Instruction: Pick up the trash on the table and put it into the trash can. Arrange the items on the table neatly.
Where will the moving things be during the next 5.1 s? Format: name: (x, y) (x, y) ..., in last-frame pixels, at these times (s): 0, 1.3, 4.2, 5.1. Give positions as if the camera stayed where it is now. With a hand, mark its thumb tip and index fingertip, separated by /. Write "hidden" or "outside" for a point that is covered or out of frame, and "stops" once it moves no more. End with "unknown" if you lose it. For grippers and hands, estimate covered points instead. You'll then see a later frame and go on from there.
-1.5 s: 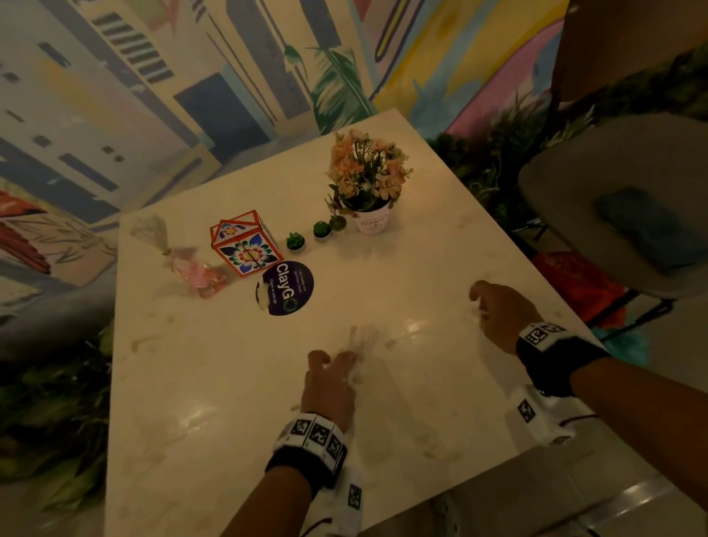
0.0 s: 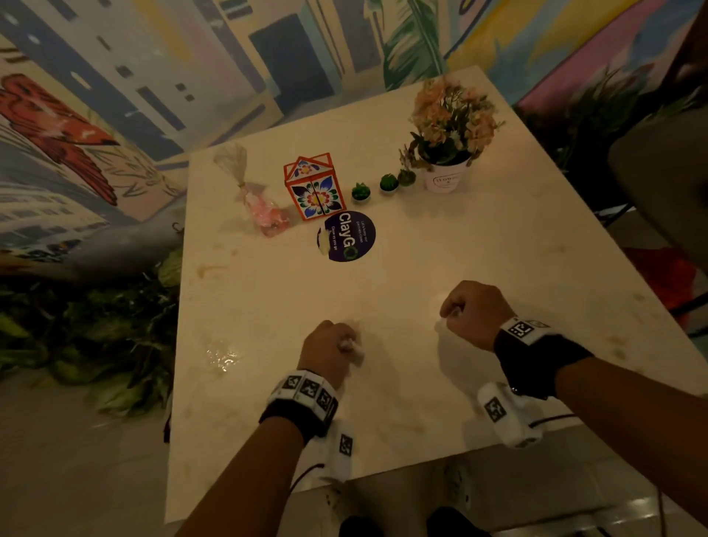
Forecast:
crumpled clear wrapper: (351, 347) (211, 345) hidden hidden
left hand: (343, 351)/(354, 345) (214, 346)/(213, 342) unknown
right hand: (454, 316)/(444, 319) (434, 311)/(445, 314) unknown

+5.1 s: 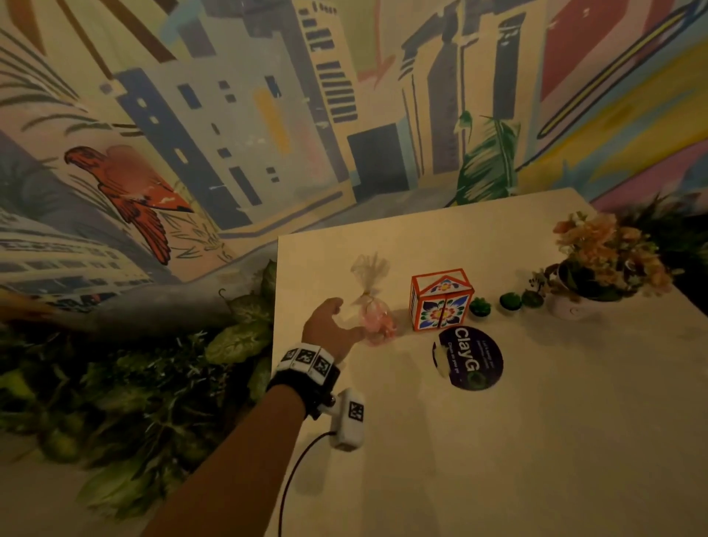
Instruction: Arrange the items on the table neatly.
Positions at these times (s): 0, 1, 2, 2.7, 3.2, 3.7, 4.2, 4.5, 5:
pink gift bag in clear wrap: (377, 319) hidden (324, 271) stops
orange floral-patterned box: (440, 301) (440, 301) hidden hidden hidden (369, 260) stops
small round succulent in white pot: (510, 302) (510, 302) (510, 302) (510, 302) (510, 302) (510, 302) (482, 289) (466, 281) (441, 269)

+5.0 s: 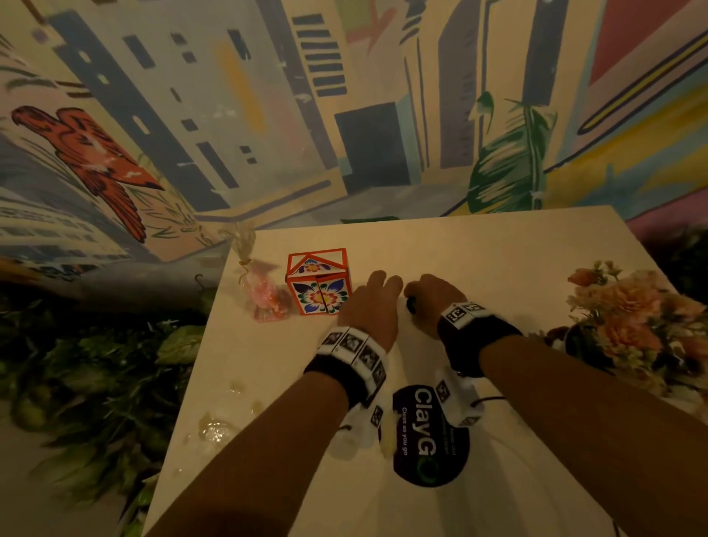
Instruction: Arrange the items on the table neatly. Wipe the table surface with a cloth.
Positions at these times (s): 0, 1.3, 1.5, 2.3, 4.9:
small dark plant with thin stems: (530, 358) (530, 358) (530, 363) (456, 291) (446, 291)
white pot of peach flowers: (636, 332) (636, 332) (636, 332) (627, 340) (513, 254)
left hand: (386, 309)/(398, 278) (510, 395)/(496, 341) (538, 393)/(518, 351) (454, 302)/(452, 294) unknown
right hand: (414, 303)/(411, 299) (670, 518)/(679, 474) (641, 469)/(667, 415) (564, 388)/(582, 349) unknown

